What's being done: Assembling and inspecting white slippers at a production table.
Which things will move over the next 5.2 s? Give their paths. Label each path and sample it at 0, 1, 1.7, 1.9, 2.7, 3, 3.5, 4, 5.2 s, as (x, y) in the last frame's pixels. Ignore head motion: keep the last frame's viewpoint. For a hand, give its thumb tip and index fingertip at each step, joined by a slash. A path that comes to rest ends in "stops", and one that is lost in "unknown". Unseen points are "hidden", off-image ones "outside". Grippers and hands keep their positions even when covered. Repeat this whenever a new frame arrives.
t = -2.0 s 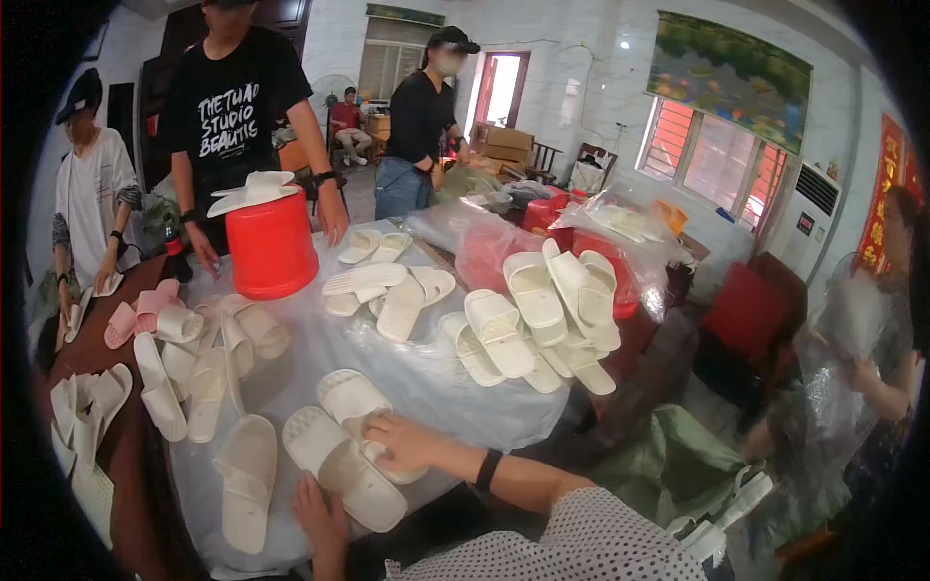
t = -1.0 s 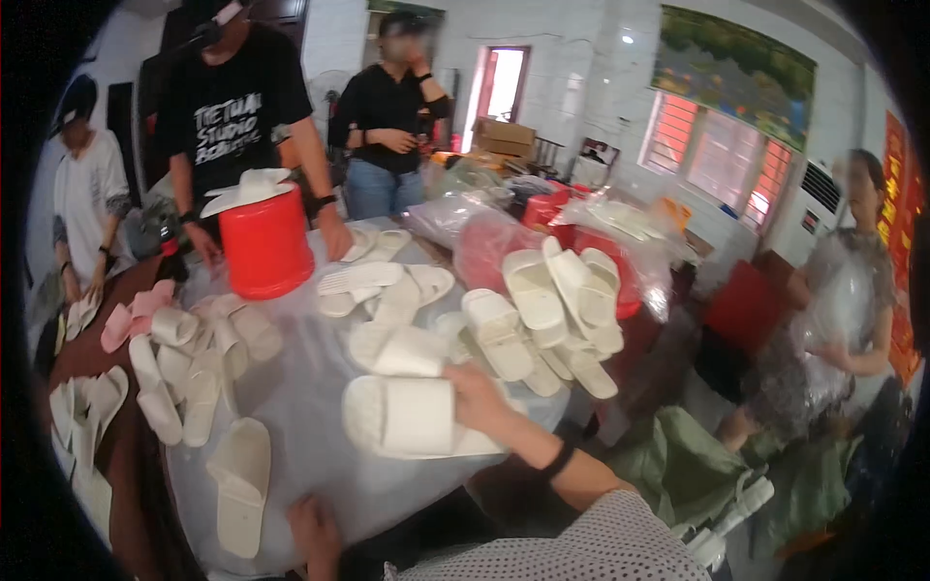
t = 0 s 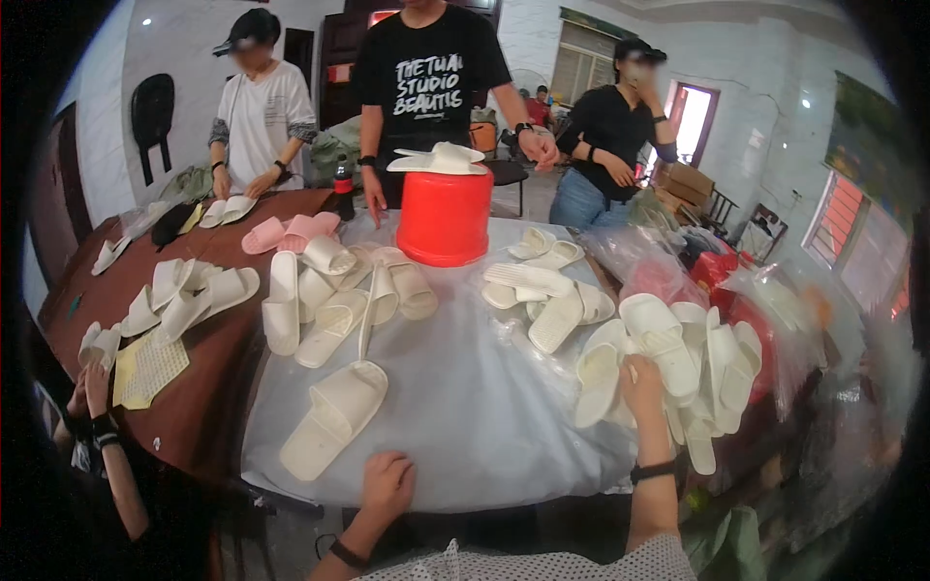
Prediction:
large white slipper: (336, 418) (402, 438) (401, 432) (420, 441) (403, 445) (403, 445) (403, 445) (403, 445) (359, 433)
white slipper: (282, 302) (282, 302) (282, 302) (282, 302) (282, 302) (282, 302) (268, 307) (255, 436) (249, 523)
white slipper: hidden hidden hidden hidden hidden (308, 290) (299, 306) (282, 389) (197, 453)
left hand: (413, 470)/(410, 463) (394, 461)/(375, 431) (369, 456)/(361, 435) (447, 483)/(456, 457) (366, 463)/(367, 448) (308, 365)/(301, 346) (297, 338)/(285, 328) (277, 439)/(269, 433) (217, 484)/(213, 466)
right hand: (623, 370)/(628, 359) (478, 457)/(478, 451) (479, 477)/(479, 468) (536, 521)/(539, 513) (477, 453)/(479, 437) (477, 453)/(482, 439) (477, 456)/(480, 443) (478, 457)/(481, 444) (392, 453)/(395, 428)

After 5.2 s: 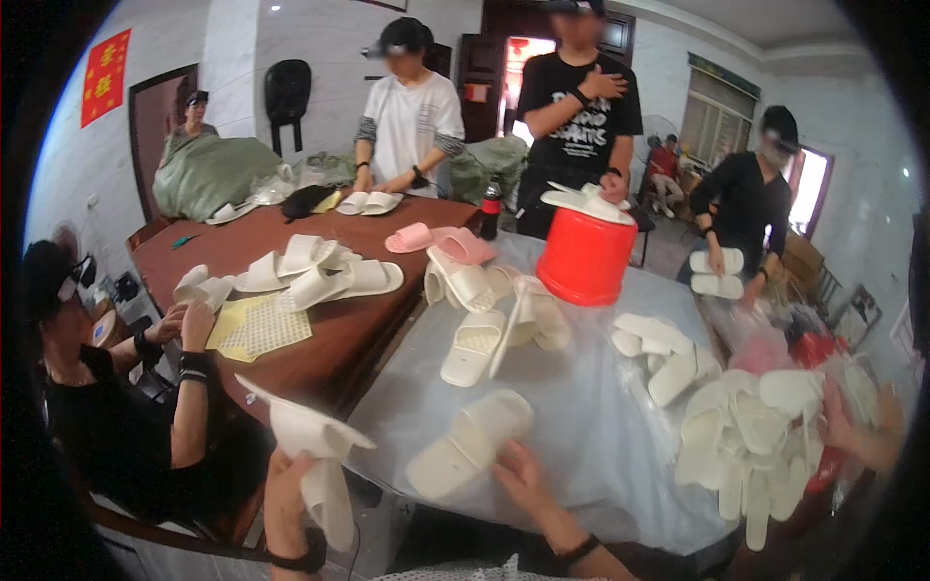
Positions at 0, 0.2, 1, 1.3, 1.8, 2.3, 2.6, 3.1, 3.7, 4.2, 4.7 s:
large white slipper: (471, 443) (449, 427) stops
white slipper: (328, 497) (366, 525) (541, 454) (529, 462) (523, 491) stops
white slipper: (305, 421) (337, 443) (585, 481) (568, 486) (572, 497) stops
left hand: (312, 454)/(314, 436) (333, 477)/(334, 461) (503, 463)/(498, 449) (512, 510)/(513, 479) (564, 433)/(558, 424) (575, 423)/(570, 420) (572, 421)/(569, 421) (564, 436)/(562, 436) (564, 428)/(559, 428) (569, 426)/(564, 426) (563, 421)/(558, 423)
right hand: (495, 468)/(504, 446) (468, 469)/(476, 445) (618, 464)/(634, 453) (587, 476)/(603, 460) (577, 426)/(584, 414) (577, 435)/(580, 430) (579, 429)/(581, 429) (561, 469)/(565, 451) outside outside outside/(549, 568)

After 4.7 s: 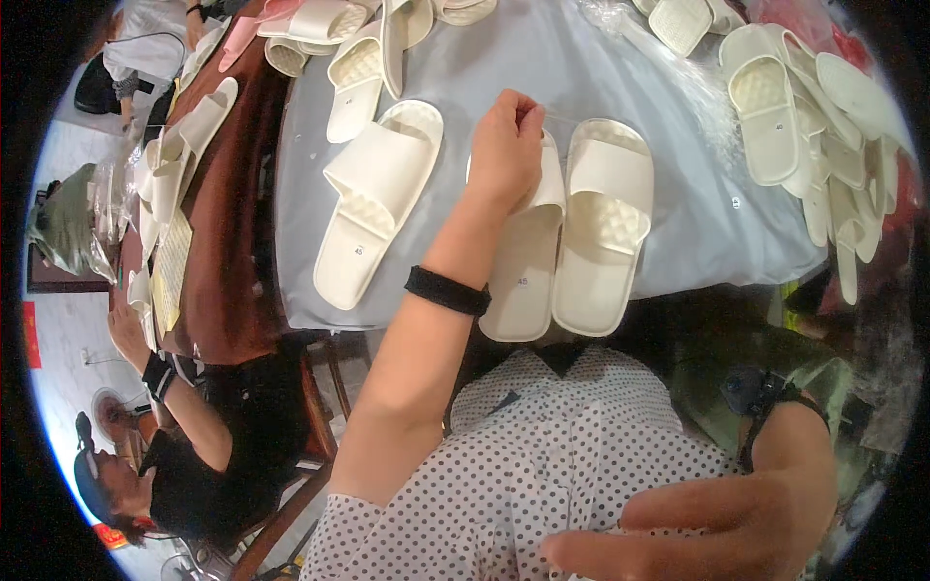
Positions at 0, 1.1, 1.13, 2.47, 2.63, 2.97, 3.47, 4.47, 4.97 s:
left hand: (539, 110)/(534, 115) (559, 106)/(552, 110) (552, 107)/(545, 111) (553, 107)/(545, 109) (542, 114)/(535, 115) (540, 108)/(535, 111) (537, 119)/(531, 122) (553, 124)/(553, 132) (539, 118)/(539, 124)
right hand: outside outside outside outside outside outside (657, 185)/(644, 125) (563, 140)/(564, 134) (560, 137)/(562, 133)

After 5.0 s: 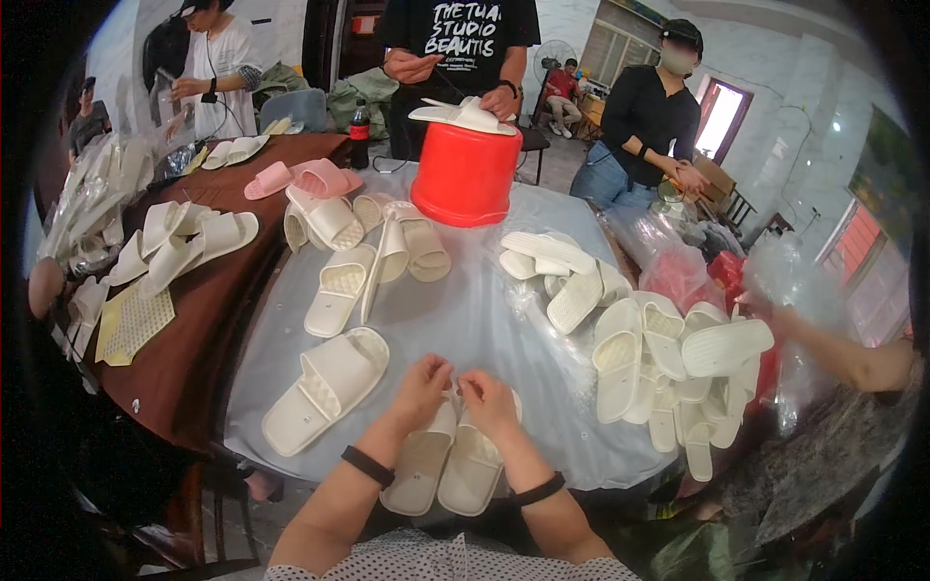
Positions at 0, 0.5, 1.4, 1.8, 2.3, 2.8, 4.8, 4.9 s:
right hand: (462, 383)/(464, 380) (463, 382)/(464, 380) (677, 573)/(688, 562) outside outside (562, 557)/(556, 544) (462, 381)/(462, 381) (462, 381)/(462, 380)

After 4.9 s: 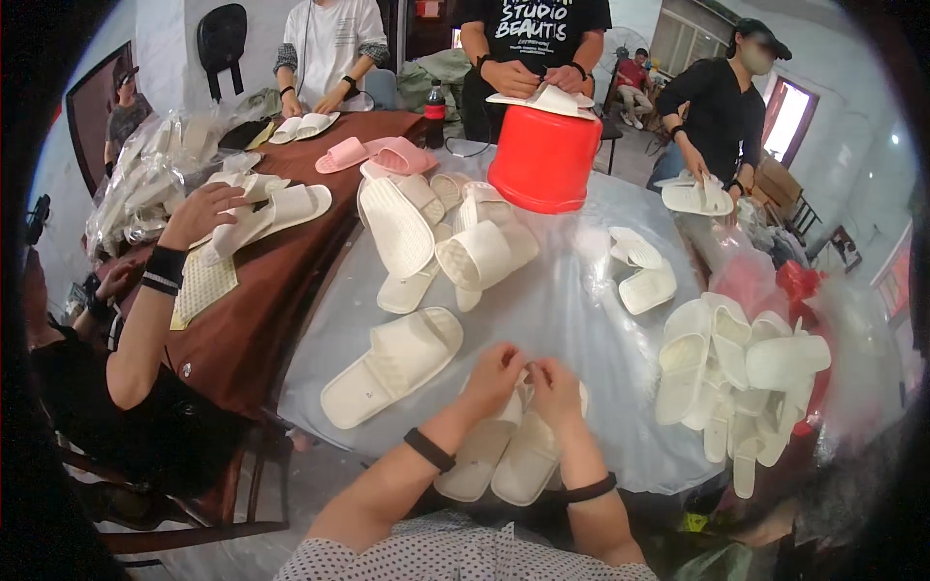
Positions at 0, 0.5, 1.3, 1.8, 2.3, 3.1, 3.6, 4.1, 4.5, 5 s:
large white slipper: (392, 366) (392, 366) (392, 366) (392, 366) (392, 366) (392, 366) (398, 378) (477, 459) (511, 451) (507, 451)
white slipper: (481, 443) (481, 443) (486, 433) (556, 417) (739, 314) (728, 312) stops
white slipper: (533, 447) (533, 447) (553, 421) (620, 388) (782, 323) (768, 310) stops
left hand: (525, 355)/(519, 357) (513, 344)/(516, 350) (461, 394)/(456, 384) (454, 430)/(455, 424) (453, 434)/(451, 430) (449, 424)/(448, 416) (401, 357)/(410, 331) (476, 432)/(486, 418) (501, 428)/(505, 410) (414, 305)/(387, 264)
right hand: (532, 368)/(532, 368) (544, 383)/(546, 376) (509, 419)/(520, 421) (582, 410)/(590, 403) (743, 337)/(754, 331) outside outside (547, 465)/(562, 436) (533, 439)/(558, 407) (535, 436)/(554, 406)

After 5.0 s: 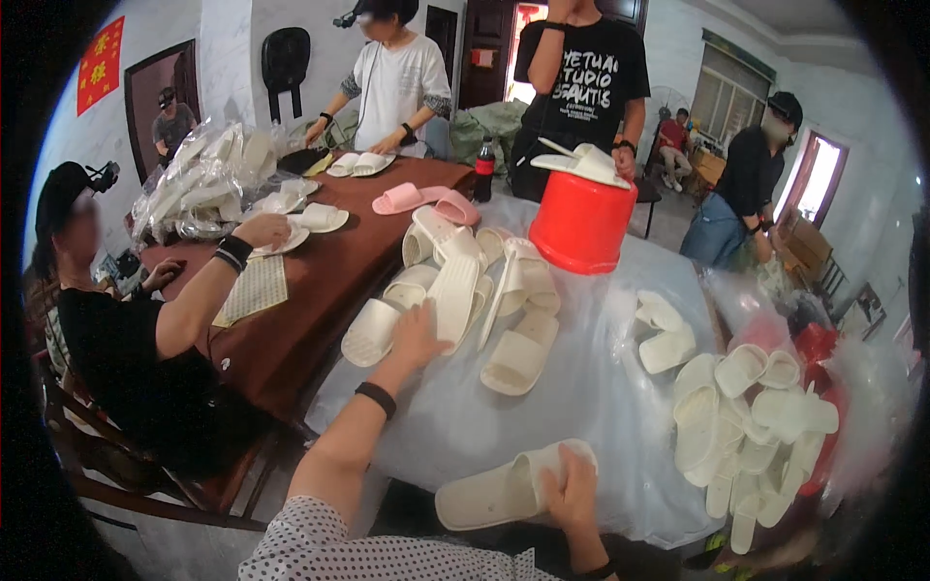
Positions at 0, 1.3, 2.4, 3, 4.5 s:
large white slipper: (516, 485) (445, 468) (449, 478) (407, 396) (409, 398)
white slipper: (452, 295) (442, 331) (600, 419) (522, 466) (507, 463)
white slipper: (520, 352) (458, 382) (586, 461) (569, 443) (563, 472)
left hand: (449, 344)/(429, 304) (390, 355)/(403, 345) (476, 452)/(494, 412) (392, 378)/(399, 347) (494, 447)/(508, 411)
right hand: (544, 475)/(566, 449) (484, 416)/(513, 387) (590, 448)/(607, 440) (565, 476)/(567, 452) (550, 478)/(552, 473)

